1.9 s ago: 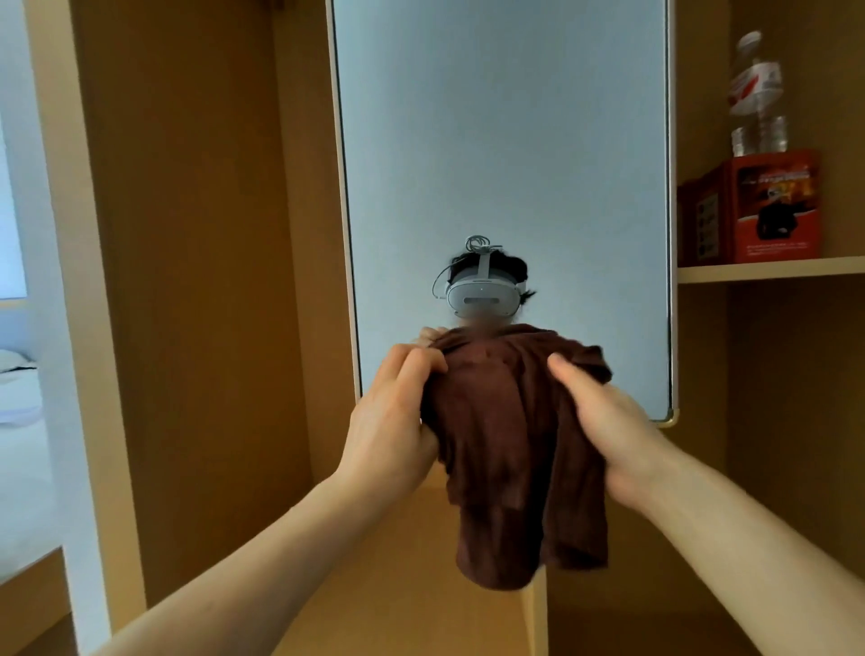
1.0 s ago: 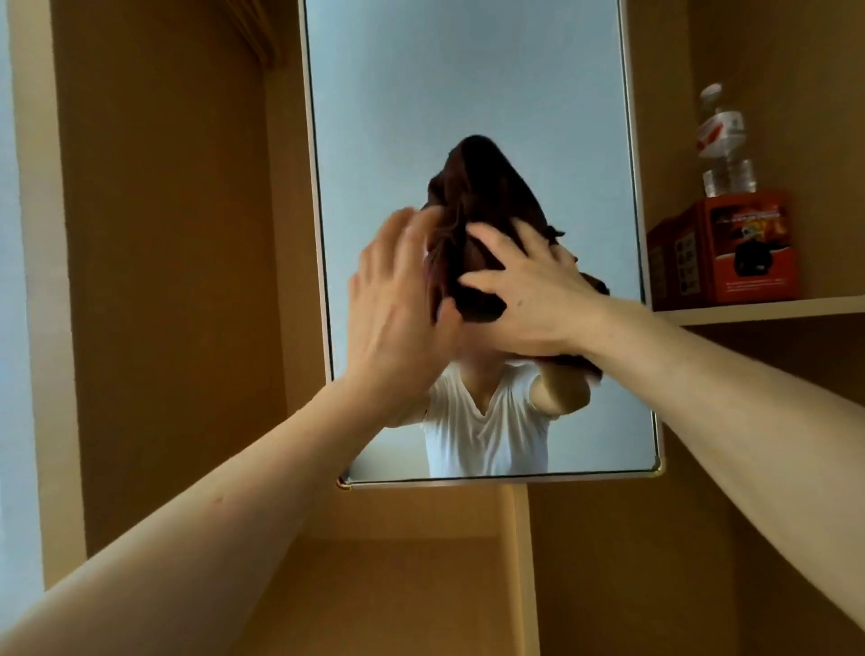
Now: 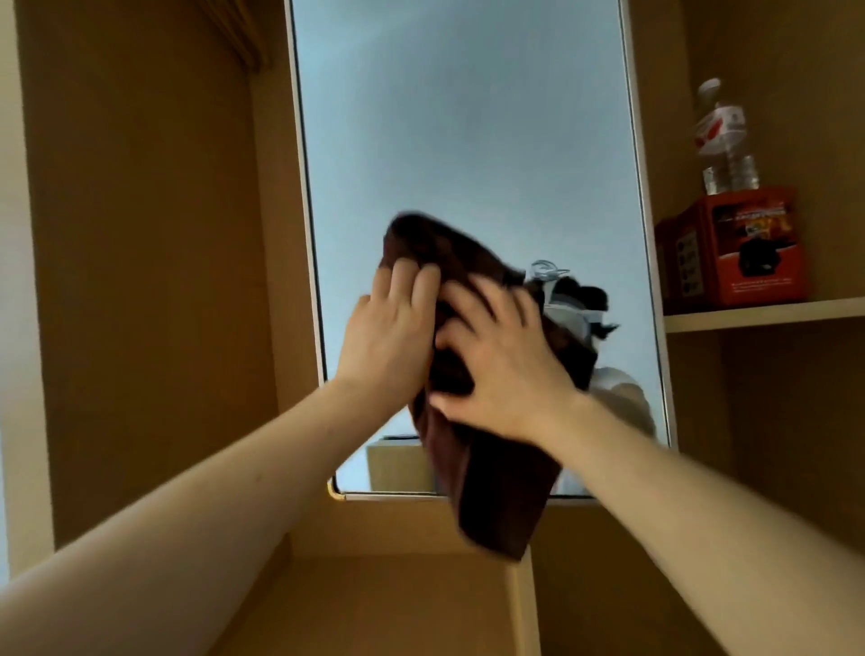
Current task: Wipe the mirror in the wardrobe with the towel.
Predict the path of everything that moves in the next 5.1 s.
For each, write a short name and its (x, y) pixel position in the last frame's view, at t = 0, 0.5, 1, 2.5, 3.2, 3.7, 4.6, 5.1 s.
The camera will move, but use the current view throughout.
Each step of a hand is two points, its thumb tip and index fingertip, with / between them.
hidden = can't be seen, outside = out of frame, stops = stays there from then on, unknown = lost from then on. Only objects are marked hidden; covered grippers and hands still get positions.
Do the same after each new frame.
dark brown towel: (480, 379) (487, 418) (437, 292) (447, 538) (437, 563) (511, 513) (371, 602) (520, 545)
left hand: (421, 329)/(424, 280) (318, 305)/(280, 286) (285, 295)/(317, 340) (317, 344)/(337, 364) (309, 418)/(355, 450) (298, 430)/(340, 455) (277, 437)/(335, 473) (280, 440)/(335, 474)
right hand: (443, 397)/(447, 350) (466, 427)/(457, 403) (427, 260)/(384, 154) (411, 527)/(357, 499) (390, 538)/(350, 511) (478, 532)/(432, 503) (343, 586)/(302, 547) (480, 615)/(425, 541)

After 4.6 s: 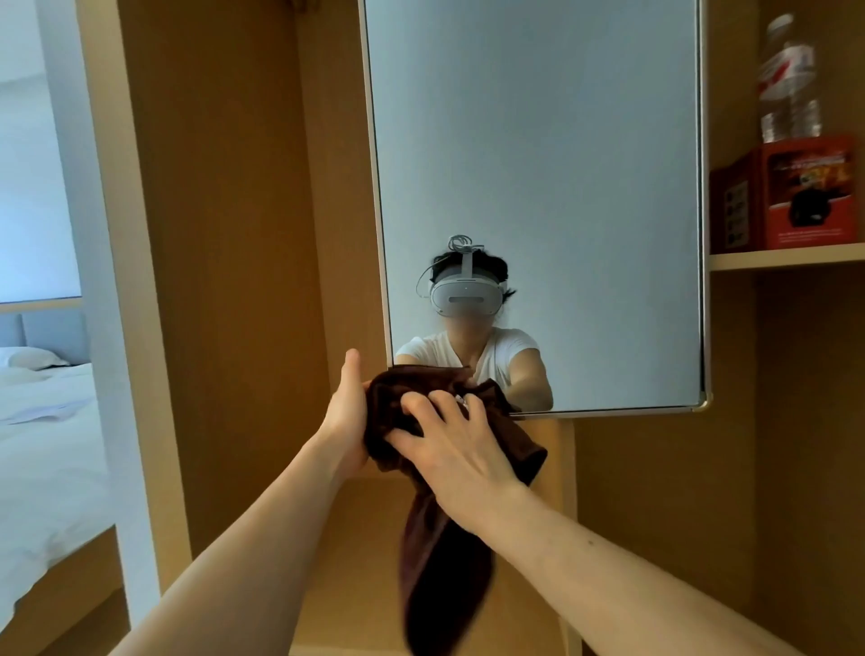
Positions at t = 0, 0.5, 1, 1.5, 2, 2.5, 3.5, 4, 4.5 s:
dark brown towel: (449, 480) (575, 441) (487, 486) (529, 486) (547, 472) (543, 465) (505, 514) (570, 506) (640, 498)
left hand: (363, 352)/(409, 386) (363, 356)/(404, 390) (383, 365)/(409, 391) (382, 364)/(410, 385) (389, 373)/(404, 382) (410, 367)/(419, 388) (412, 363)/(420, 389) (470, 402)/(467, 406) (532, 419)/(530, 433)
right hand: (424, 468)/(392, 436) (539, 493)/(493, 436) (427, 461)/(401, 432) (482, 481)/(462, 442) (533, 472)/(499, 434) (554, 492)/(517, 459) (532, 433)/(515, 427) unknown

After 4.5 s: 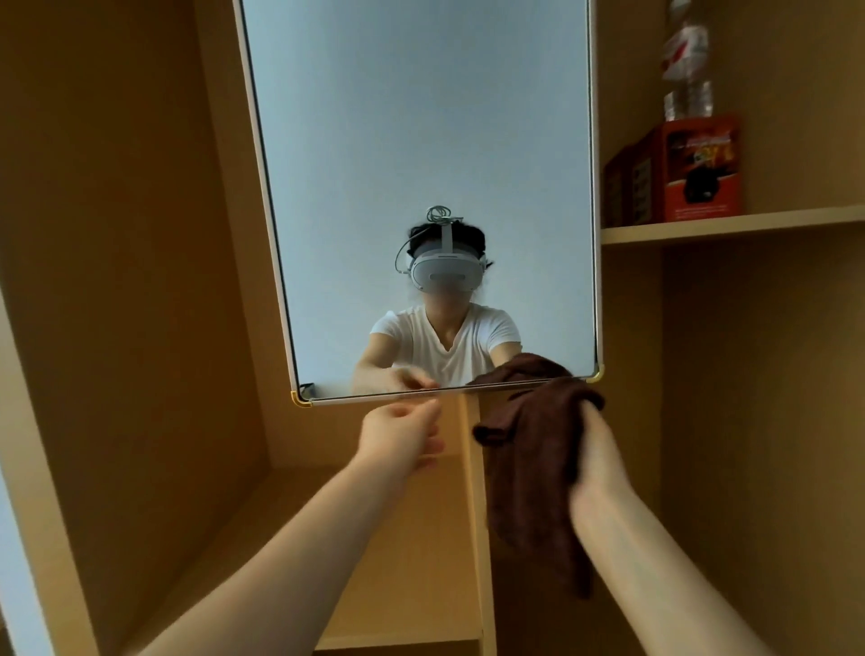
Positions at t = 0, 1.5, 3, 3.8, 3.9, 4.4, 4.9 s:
dark brown towel: (537, 467) (617, 177) (583, 369) (575, 260) (572, 266) (589, 176) outside
left hand: (434, 397)/(433, 411) (519, 355)/(516, 337) (518, 278)/(513, 251) (513, 219)/(512, 180) (518, 211)/(516, 171) (594, 89)/(620, 37) outside
right hand: (562, 400)/(534, 400) (574, 205)/(558, 146) (562, 392)/(548, 330) (553, 223)/(556, 158) (552, 221)/(559, 156) (578, 123)/(636, 54) outside

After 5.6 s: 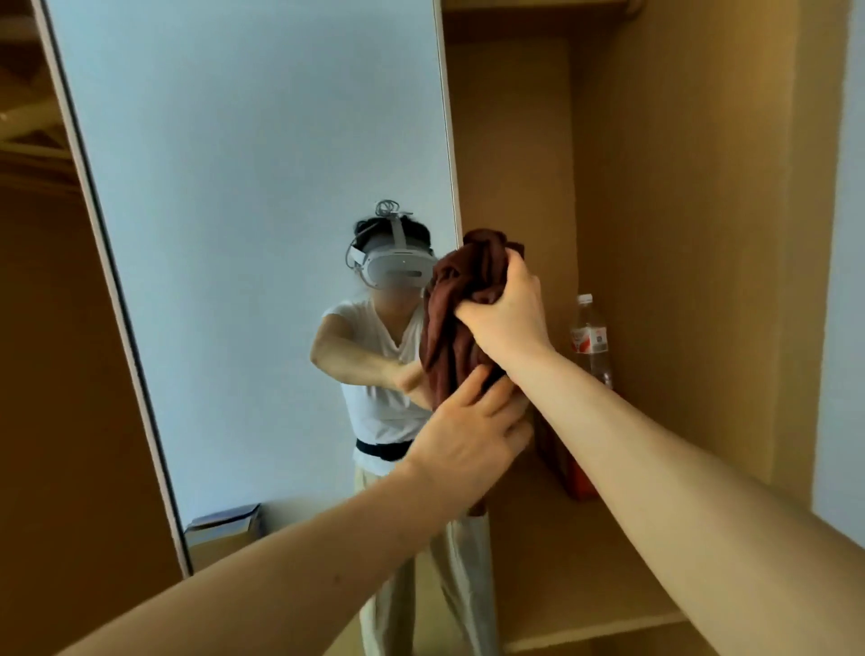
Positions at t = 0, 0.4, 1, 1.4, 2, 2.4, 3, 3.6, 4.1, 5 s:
dark brown towel: (466, 331) (463, 373) (451, 298) (456, 293) (454, 281) (442, 187) (442, 185) (441, 114) (438, 136) (441, 66)
left hand: (500, 453)/(513, 429) (457, 469)/(494, 438) (471, 381)/(468, 374) (472, 361)/(458, 376) (471, 360)/(474, 363) (457, 254)/(466, 256) (455, 257)/(465, 260) (452, 169)/(466, 178) (452, 201)/(452, 209) (393, 4)/outside
right hand: (456, 292)/(499, 246) (459, 352)/(499, 300) (456, 250)/(485, 205) (458, 246)/(477, 215) (446, 249)/(484, 188) (439, 120)/(466, 83) (439, 120)/(467, 71) (438, 37)/(456, 0) (439, 64)/outside outside

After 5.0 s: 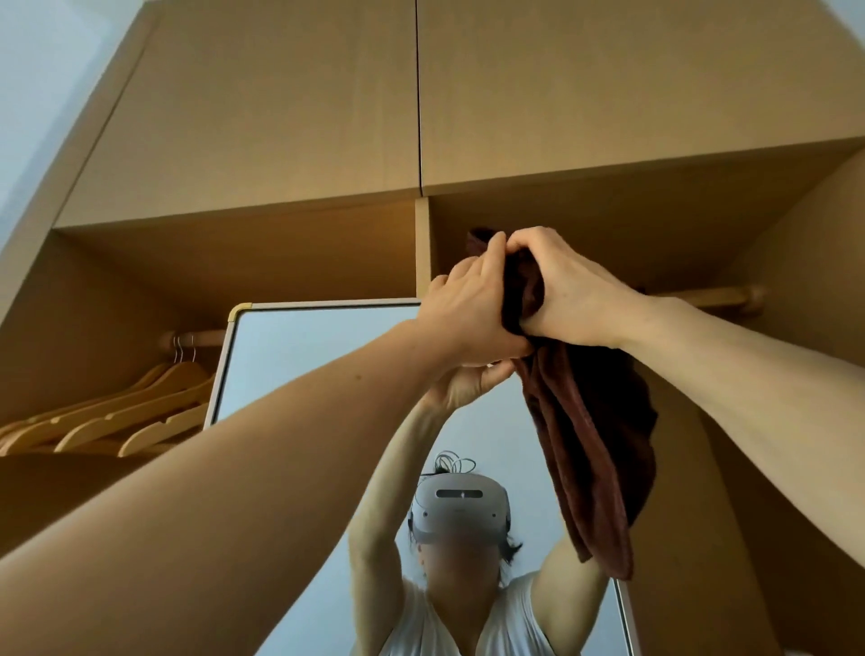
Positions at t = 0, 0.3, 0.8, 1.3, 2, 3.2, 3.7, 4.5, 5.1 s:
dark brown towel: (581, 399) (569, 397) (570, 404) (553, 410) (493, 398) (323, 407) (297, 465) (227, 508) (234, 537)
left hand: (527, 344)/(505, 234) (509, 329)/(486, 268) (518, 325)/(498, 276) (500, 326)/(493, 271) (282, 291)/(269, 309) (242, 317)/(250, 334) (161, 353)/(237, 368) (154, 414)/(208, 397) (183, 410)/(213, 413)
right hand: (508, 321)/(498, 240) (480, 315)/(485, 277) (488, 313)/(509, 280) (486, 322)/(498, 271) (417, 311)/(436, 295) (266, 322)/(291, 292) (202, 427)/(182, 393) (169, 439)/(170, 399) (221, 355)/(212, 355)

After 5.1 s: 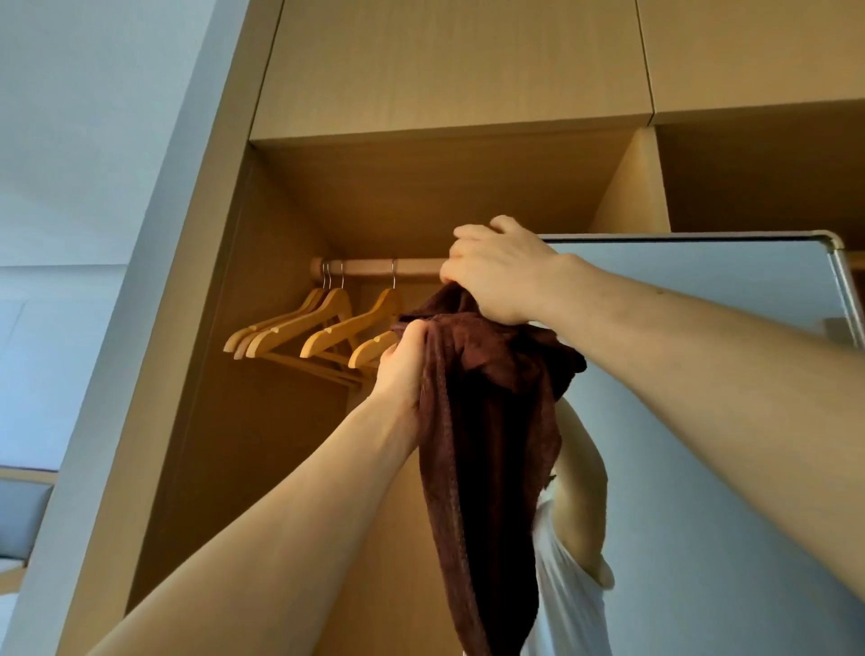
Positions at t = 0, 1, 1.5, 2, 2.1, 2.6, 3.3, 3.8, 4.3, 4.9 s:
dark brown towel: (489, 446) (505, 557) (487, 516) outside outside outside outside outside outside outside
left hand: (439, 327)/(446, 333) (500, 432)/(475, 420) (493, 380)/(481, 373) (495, 543)/(479, 523) (495, 542)/(481, 520) outside outside outside outside outside
right hand: (475, 276)/(448, 277) (462, 331)/(491, 340) (462, 335)/(465, 339) (467, 414)/(470, 415) (469, 460)/(473, 459) (498, 500)/(467, 483) outside outside outside outside

